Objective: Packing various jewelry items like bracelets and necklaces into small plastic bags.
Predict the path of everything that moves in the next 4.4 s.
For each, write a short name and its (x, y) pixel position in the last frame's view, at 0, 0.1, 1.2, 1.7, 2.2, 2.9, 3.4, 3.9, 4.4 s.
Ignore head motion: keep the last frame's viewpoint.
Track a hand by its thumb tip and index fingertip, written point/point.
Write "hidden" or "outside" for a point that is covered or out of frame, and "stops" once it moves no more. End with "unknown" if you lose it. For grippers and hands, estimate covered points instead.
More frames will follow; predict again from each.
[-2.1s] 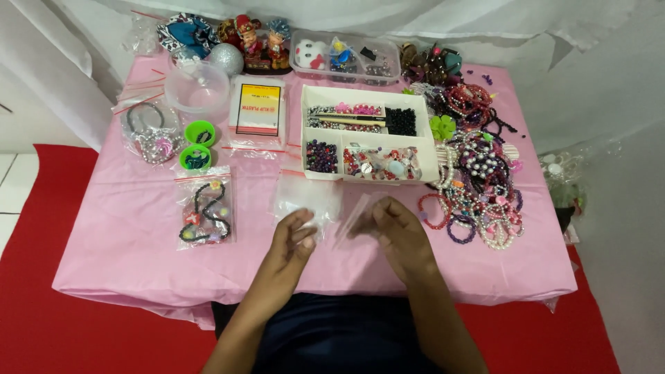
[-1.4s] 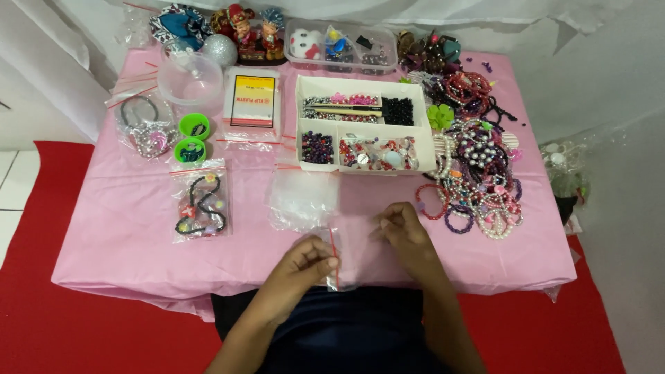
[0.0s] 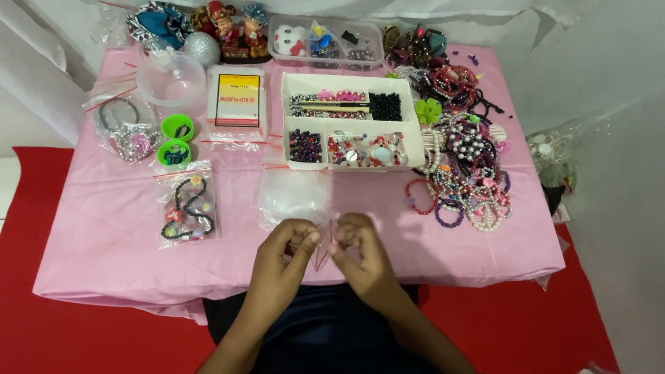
small clear zip bag with red seal: (324, 247) (326, 246) (335, 254) (334, 247) (334, 251) (320, 243) (329, 240) (330, 227) (333, 221)
left hand: (315, 236)/(318, 238) (318, 236)/(318, 237) (331, 249)/(333, 241) (324, 249)/(325, 246) (356, 283)/(344, 214) (342, 265)/(331, 210) (344, 259)/(335, 213) (348, 250)/(351, 206) (357, 242)/(350, 197)
right hand: (331, 246)/(336, 226) (337, 241)/(337, 241) (333, 248)/(328, 231) (339, 240)/(342, 242) (337, 247)/(346, 256) (356, 253)/(327, 252) (349, 250)/(343, 230) (427, 213)/(425, 209) (432, 200)/(430, 194)

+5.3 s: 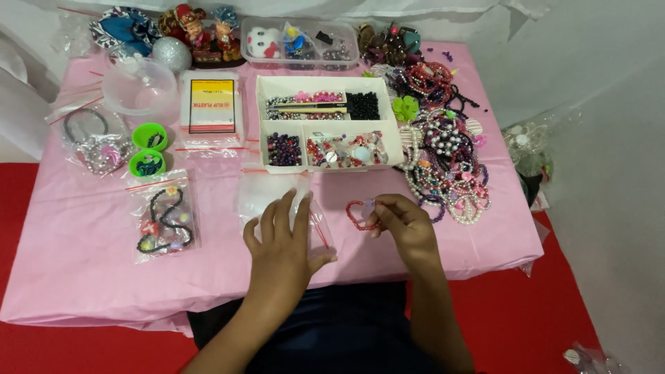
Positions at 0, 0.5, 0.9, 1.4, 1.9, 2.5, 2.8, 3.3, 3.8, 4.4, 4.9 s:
small clear zip bag with red seal: (306, 229) (303, 227) (318, 253) (312, 259) (320, 259) (321, 247) (322, 244) (325, 241) (328, 246) (323, 246) (327, 256)
red bead bracelet with lilac charm: (363, 215) (358, 217) (368, 217) (346, 225) (337, 236) (327, 227) (323, 233) (328, 236) (329, 250) (322, 252) (330, 264)
left hand: (331, 257)/(306, 199) (314, 236)/(307, 208) (326, 247)/(315, 216) (322, 240)/(316, 222) (321, 236)/(323, 216) (310, 226)/(312, 209) (310, 226)/(310, 209) (311, 227)/(313, 210) (326, 245)/(331, 228) (301, 219)/(302, 211) (322, 229)/(319, 225)
right hand: (381, 208)/(374, 200) (380, 203)/(372, 197) (396, 199)/(386, 192) (368, 210)/(357, 202) (347, 219)/(332, 211) (343, 216)/(338, 203) (336, 226)/(333, 214) (337, 221)/(330, 209) (341, 209)/(335, 199) (336, 219)/(333, 213) (327, 227)/(325, 221)

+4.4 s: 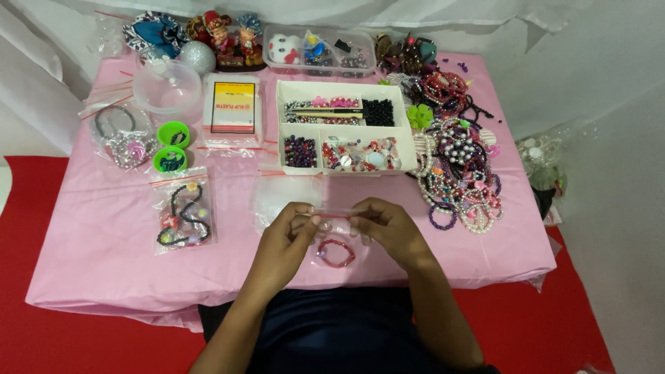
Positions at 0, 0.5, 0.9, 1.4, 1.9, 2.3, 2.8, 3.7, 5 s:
small clear zip bag with red seal: (337, 247) (341, 257) (339, 255) (331, 249) (332, 254) (336, 255) (325, 218) (321, 210) (181, 212)
red bead bracelet with lilac charm: (336, 252) (343, 264) (338, 262) (324, 257) (322, 261) (327, 264) (333, 240) (324, 224) (174, 217)
left hand: (317, 219)/(317, 212) (337, 229)/(334, 226) (335, 227)/(332, 226) (325, 221)/(323, 219) (324, 222)/(324, 223) (326, 224)/(326, 225) (286, 194)/(291, 192) (322, 236)/(317, 199) (151, 213)/(147, 208)
right hand: (350, 221)/(347, 215) (342, 228)/(340, 221) (338, 232)/(339, 229) (358, 235)/(362, 237) (368, 243)/(369, 245) (370, 238)/(375, 240) (348, 242)/(345, 241) (346, 232)/(340, 226) (204, 218)/(222, 230)

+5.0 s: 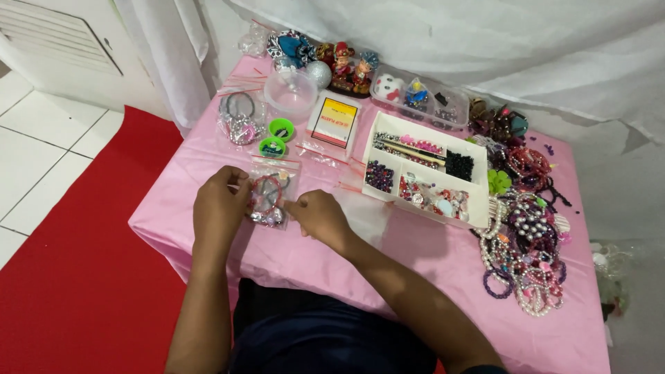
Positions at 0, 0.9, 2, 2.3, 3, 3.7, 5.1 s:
small clear zip bag with red seal: hidden (365, 219) (374, 228) (426, 241) (401, 260) (408, 269) (405, 257)
left hand: (251, 186)/(248, 181) (356, 237)/(357, 231) (360, 247)/(357, 216) (364, 243)/(353, 211) (371, 246)/(365, 219) (404, 292)/(414, 263) (379, 261)/(381, 231)
right hand: (285, 205)/(294, 221) (368, 233)/(363, 232) (388, 259)/(386, 264) (454, 250)/(443, 248) (438, 259)/(434, 260) (425, 257)/(424, 253) (419, 269)/(418, 260)

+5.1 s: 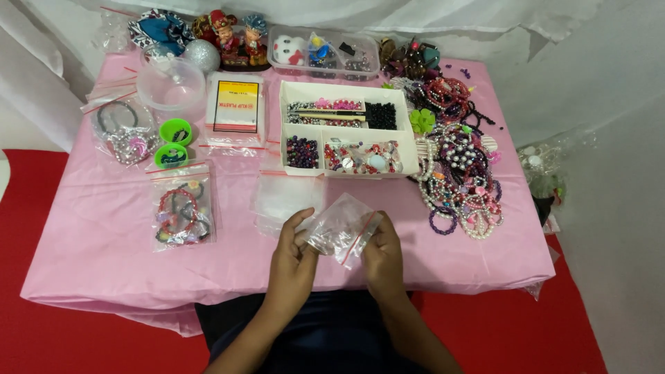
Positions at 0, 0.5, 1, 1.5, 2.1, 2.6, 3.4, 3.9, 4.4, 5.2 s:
small clear zip bag with red seal: (342, 230) (319, 222) (348, 226) (342, 254) (342, 256) (330, 250) (330, 239) (327, 248) (292, 211) (287, 215)
silver bead necklace with pink charms: hidden hidden hidden hidden hidden hidden hidden hidden (478, 200) (501, 210)
left hand: (317, 243)/(312, 211) (301, 230)/(302, 220) (278, 226)/(284, 224) (349, 275)/(339, 249) (344, 296)/(322, 216) (344, 274)/(334, 220) (307, 246)/(312, 207) (336, 266)/(339, 222) (289, 222)/(294, 187) (407, 281)/(414, 275)
right hand: (360, 237)/(356, 228) (354, 227)/(351, 215) (385, 217)/(382, 228) (336, 244)/(358, 259) (345, 240)/(355, 242) (354, 247)/(340, 256) (356, 252)/(341, 250) (340, 252)/(341, 263) (400, 225)/(388, 214) (483, 222)/(484, 202)

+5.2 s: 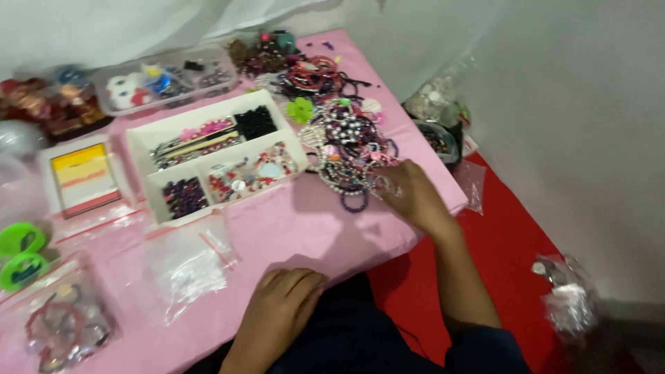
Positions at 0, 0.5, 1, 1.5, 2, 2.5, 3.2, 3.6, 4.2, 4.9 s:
silver bead necklace with pink charms: (381, 177) (380, 162) (367, 158) (340, 196) (249, 242) (240, 284) (233, 250) (245, 242) (238, 249) (244, 252)
left hand: (322, 287)/(325, 279) (327, 265)/(336, 257) (332, 231)/(314, 200) (304, 231)/(316, 227) (207, 273)/(201, 230) (246, 278)/(256, 250) (194, 274)/(194, 247) (225, 288)/(235, 281) (193, 277)/(191, 259) (166, 299)/(173, 268)
right hand: (375, 192)/(370, 173) (395, 140)/(394, 137) (381, 135)/(376, 126) (383, 148)/(376, 154) (312, 203)/(312, 210) (248, 277)/(236, 264) (294, 205)/(258, 202) (291, 177)/(265, 180) (282, 221)/(266, 206) (261, 243)/(256, 253)

